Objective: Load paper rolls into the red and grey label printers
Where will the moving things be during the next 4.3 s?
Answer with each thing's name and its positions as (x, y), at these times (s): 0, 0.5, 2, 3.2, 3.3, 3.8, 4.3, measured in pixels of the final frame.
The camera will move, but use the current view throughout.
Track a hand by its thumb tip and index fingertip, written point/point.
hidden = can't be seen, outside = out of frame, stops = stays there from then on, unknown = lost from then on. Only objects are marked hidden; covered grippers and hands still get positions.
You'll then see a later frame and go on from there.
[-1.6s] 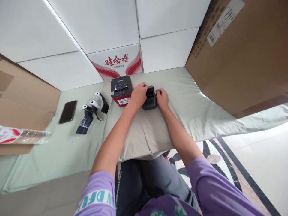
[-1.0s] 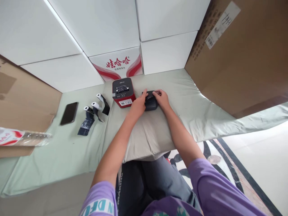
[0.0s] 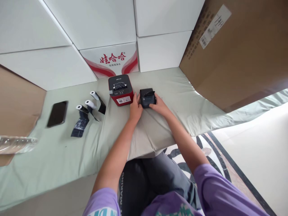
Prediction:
small grey label printer: (148, 98) (145, 89) (146, 86) stops
red and black label printer: (121, 90) (121, 90) (127, 102) (126, 105) stops
black paper roll with curled tail: hidden hidden hidden (124, 98) (124, 98) (126, 103) (128, 103)
left hand: (139, 106)/(137, 91) (138, 105)/(139, 94) (120, 109)/(111, 100) (113, 109)/(114, 106) (113, 105)/(115, 103) (121, 105)/(126, 104) (123, 106)/(127, 103)
right hand: (148, 102)/(149, 94) (141, 98)/(151, 86) (129, 116)/(136, 98) (134, 116)/(139, 101) (135, 114)/(139, 100) (139, 110)/(139, 99) (139, 110)/(138, 100)

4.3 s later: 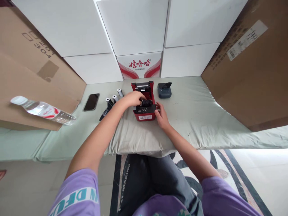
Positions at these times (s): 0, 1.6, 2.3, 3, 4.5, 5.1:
black paper roll with curled tail: (146, 103) hidden (102, 106) stops
paper roll with dark printed tail: (109, 104) (103, 98) (144, 102) (139, 84) stops
left hand: (141, 105)/(146, 102) (105, 97)/(103, 92) (141, 103)/(143, 100) (136, 97)/(140, 97) (135, 104)/(135, 97) (133, 103)/(135, 108)
right hand: (155, 109)/(155, 102) (155, 109)/(155, 102) (154, 109)/(155, 102) (160, 102)/(158, 100) (151, 100)/(149, 91) (144, 119)/(150, 100)

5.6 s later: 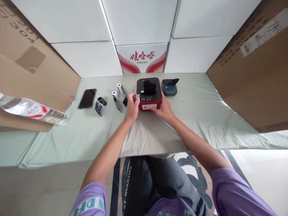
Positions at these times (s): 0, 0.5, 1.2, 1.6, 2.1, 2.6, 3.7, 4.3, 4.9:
small grey label printer: (169, 88) (169, 88) (167, 102) (151, 122) stops
red and black label printer: (149, 94) (143, 86) stops
left hand: (137, 97)/(137, 96) (130, 88)/(132, 85) (153, 110)/(155, 100) (139, 128)/(144, 117) (135, 131)/(144, 119) (136, 129)/(142, 118) (135, 129)/(144, 120) (136, 124)/(141, 113) (145, 116)/(148, 115)
right hand: (147, 108)/(156, 89) (143, 98)/(151, 84) (162, 112)/(174, 97) (146, 133)/(159, 118) (145, 134)/(159, 119) stops

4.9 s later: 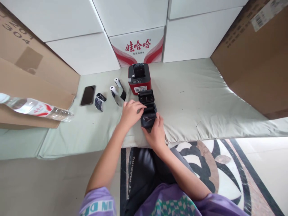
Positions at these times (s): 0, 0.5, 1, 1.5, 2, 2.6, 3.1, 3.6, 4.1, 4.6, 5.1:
black paper roll with dark tail: (150, 109) (150, 108) (149, 108) (150, 108) (120, 98) (105, 97) stops
white paper roll with black tail: (119, 85) (119, 85) (119, 85) (119, 85) (119, 85) (119, 85) (119, 85) (119, 83) (118, 75) (147, 107) (149, 109)
left hand: (143, 108)/(147, 108) (144, 109)/(143, 107) (144, 109)/(144, 107) (145, 111)/(145, 108) (120, 101)/(117, 94) (108, 93)/(103, 91) (101, 94)/(102, 93) (120, 84)/(120, 78) (114, 73)/(115, 69) (151, 108)/(151, 103) (150, 107)/(150, 109)

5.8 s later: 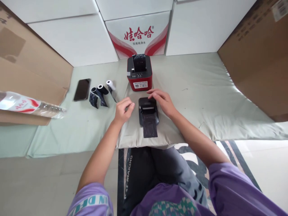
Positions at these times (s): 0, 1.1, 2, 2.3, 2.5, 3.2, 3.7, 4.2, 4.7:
small grey label printer: (148, 112) (149, 114) (168, 76) stops
red and black label printer: (140, 73) (140, 73) (140, 73) (140, 73) (140, 73) (146, 92) (147, 96) stops
paper roll with dark printed tail: (140, 64) (140, 64) (140, 64) (140, 64) (140, 64) (140, 64) (140, 64) (140, 64) (147, 89)
left hand: (135, 103)/(131, 110) (137, 101)/(138, 99) (134, 99)/(134, 98) (133, 100)/(134, 98) (131, 90)/(128, 85) (144, 106)/(132, 91) (133, 100)/(131, 92) (134, 101)/(131, 93) (140, 92)/(140, 93)
right hand: (151, 94)/(148, 98) (160, 112)/(156, 99) (160, 81)/(170, 71) (164, 79)/(184, 64) (149, 83)/(157, 66) (147, 107)/(156, 86) (163, 94)/(161, 88) (165, 94)/(160, 91) (165, 91)/(161, 90)

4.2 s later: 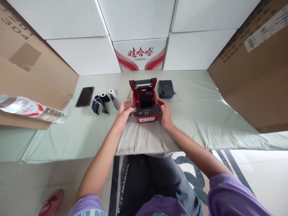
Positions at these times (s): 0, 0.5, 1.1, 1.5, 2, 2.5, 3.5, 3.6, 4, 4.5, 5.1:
paper roll with dark printed tail: (145, 99) (147, 99) (144, 98) (127, 89) hidden hidden (122, 89) (122, 89) (122, 89) (122, 89) hidden
black paper roll with dark tail: (104, 99) (104, 99) (104, 99) (104, 99) hidden hidden hidden hidden (96, 84) (145, 99) (146, 104)
left hand: (134, 109)/(131, 101) (139, 101)/(139, 102) (141, 103)/(139, 103) (125, 85)/(125, 78) unknown

